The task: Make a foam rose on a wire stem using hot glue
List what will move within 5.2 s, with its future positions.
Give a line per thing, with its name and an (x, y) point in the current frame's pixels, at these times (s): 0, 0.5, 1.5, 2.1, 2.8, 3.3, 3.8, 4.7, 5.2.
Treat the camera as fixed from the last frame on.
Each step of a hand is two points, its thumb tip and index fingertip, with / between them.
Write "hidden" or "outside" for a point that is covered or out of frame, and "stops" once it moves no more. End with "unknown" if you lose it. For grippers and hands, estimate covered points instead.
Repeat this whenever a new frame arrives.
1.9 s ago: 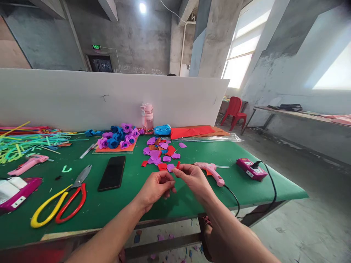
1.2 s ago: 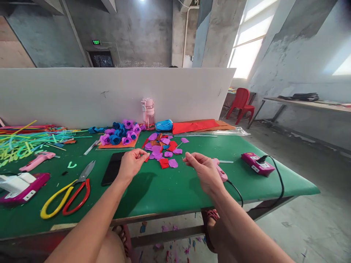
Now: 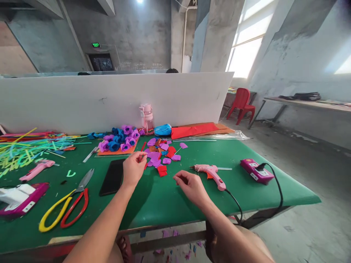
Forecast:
pink hot glue gun with black cord: (211, 172) (211, 172) (211, 172) (211, 172) (211, 172) (211, 172) (211, 172) (211, 172) (201, 165)
purple foam petal: hidden hidden hidden hidden hidden (159, 163) (165, 182) (164, 188) (163, 188)
left hand: (147, 157)/(148, 157) (166, 160)/(168, 159) (144, 165)/(145, 166) (145, 161)/(145, 161) (166, 164)/(167, 159) (157, 163)/(155, 164) (164, 181)/(162, 181) (163, 184)/(160, 186) (161, 185)/(160, 187)
right hand: (176, 178)/(174, 182) (169, 184)/(166, 189) (167, 187)/(164, 192) (167, 187)/(165, 192) (166, 185)/(163, 190) (173, 176)/(171, 175) (166, 184)/(169, 187) (213, 177)/(216, 177) (204, 174)/(204, 170)

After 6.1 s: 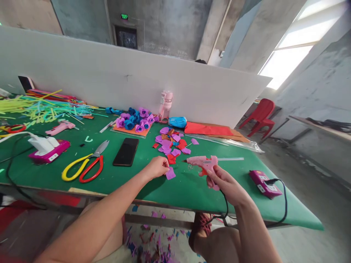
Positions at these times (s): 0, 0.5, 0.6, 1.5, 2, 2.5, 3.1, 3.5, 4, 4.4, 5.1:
pink hot glue gun with black cord: (206, 164) (194, 170) (194, 171) (188, 174) (189, 172) (190, 170) (192, 170) (206, 163) (228, 155) stops
purple foam petal: (170, 173) (170, 174) (170, 174) (169, 173) (169, 174) (169, 174) (169, 174) (169, 171) (169, 148) stops
left hand: (168, 170)/(169, 171) (166, 170)/(168, 171) (166, 170)/(168, 171) (166, 170)/(168, 171) (167, 169)/(168, 171) (166, 169)/(168, 171) (167, 169)/(168, 171) (166, 166)/(167, 168) (169, 144)/(168, 145) (168, 144)/(170, 145) (171, 132)/(171, 133)
right hand: (208, 169)/(205, 175) (197, 177)/(195, 182) (196, 178)/(194, 182) (191, 180)/(188, 183) (193, 179)/(190, 182) (195, 177)/(190, 180) (195, 176)/(189, 175) (209, 167)/(204, 174) (231, 155)/(221, 155) stops

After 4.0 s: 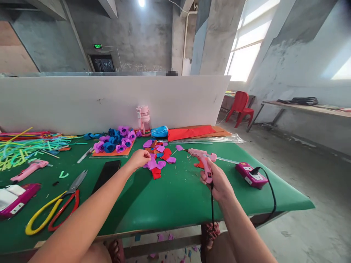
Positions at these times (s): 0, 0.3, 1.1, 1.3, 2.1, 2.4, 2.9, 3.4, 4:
purple foam petal: (152, 163) (152, 163) (151, 161) (151, 161) (151, 161) (151, 161) (151, 161) (150, 155) (150, 159)
wire stem with red foam bud: hidden hidden hidden hidden (148, 137) (142, 128) hidden hidden hidden
left hand: (150, 160)/(150, 161) (151, 159)/(153, 160) (151, 146)/(152, 147) unknown

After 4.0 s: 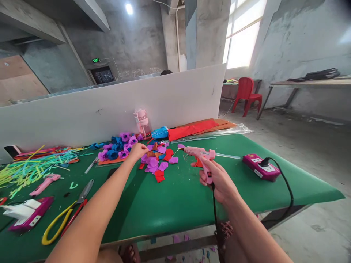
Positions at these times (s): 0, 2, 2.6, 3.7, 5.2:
pink hot glue gun with black cord: (202, 156) (164, 197) (161, 199) (159, 200) (164, 197)
purple foam petal: (152, 162) (155, 203) stops
left hand: (148, 151)/(149, 152) (151, 200)/(155, 200) (150, 201)/(154, 197) stops
right hand: (201, 158)/(196, 158) (167, 206)/(170, 210) (164, 207)/(159, 208) (162, 208)/(158, 207) (168, 204)/(169, 207)

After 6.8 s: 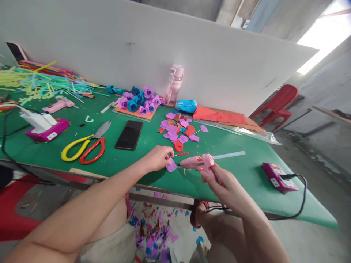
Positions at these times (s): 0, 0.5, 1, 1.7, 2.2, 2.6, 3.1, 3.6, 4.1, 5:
pink hot glue gun with black cord: (199, 164) (193, 166) (198, 164) (197, 165) (215, 160) (227, 159) (230, 165) stops
purple foam petal: (171, 165) (171, 165) (171, 165) (172, 165) (172, 165) (175, 163) (177, 173) (196, 156) (204, 153) (204, 154)
wire stem with red foam bud: (183, 154) (183, 154) (183, 154) (183, 154) (181, 149) (181, 144) (190, 160) (177, 146) (201, 148) (197, 151)
left hand: (167, 162)/(173, 159) (167, 161)/(174, 159) (168, 162)/(173, 159) (168, 162)/(173, 159) (171, 160)/(173, 160) (176, 157)/(178, 149) (175, 164)/(183, 157) (177, 144)/(178, 151) (197, 162)/(189, 166) (198, 168)/(191, 170)
right hand: (204, 170)/(193, 167) (199, 175)/(193, 173) (204, 171)/(195, 170) (202, 173)/(193, 170) (219, 163)/(214, 172) (226, 160)/(228, 171) (178, 168)/(174, 175) (202, 154)/(195, 162) (211, 153)/(204, 159) (210, 154)/(204, 159)

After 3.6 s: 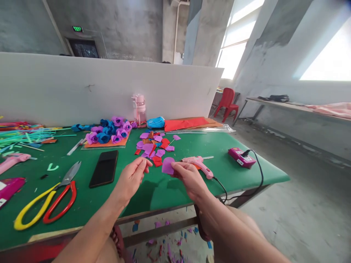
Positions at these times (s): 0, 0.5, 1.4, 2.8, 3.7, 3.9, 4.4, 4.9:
purple foam petal: (168, 166) (174, 161) (173, 162) (173, 164) (170, 161) (171, 158) (166, 164) (166, 164)
wire stem with red foam bud: (149, 163) (168, 158) (167, 161) (167, 163) (165, 161) (167, 159) (162, 164) (161, 164)
left hand: (148, 161)/(152, 167) (168, 171)/(164, 177) (172, 176)/(167, 180) (172, 177)/(167, 181) (171, 175)/(167, 179) (161, 167)/(161, 168) (164, 169)/(165, 171) (164, 171)/(165, 171)
right hand: (171, 163)/(170, 171) (178, 159)/(176, 166) (176, 160)/(174, 166) (174, 161)/(169, 165) (166, 170)/(165, 164) (168, 169)/(169, 159) (164, 174)/(166, 163) (164, 175)/(166, 165)

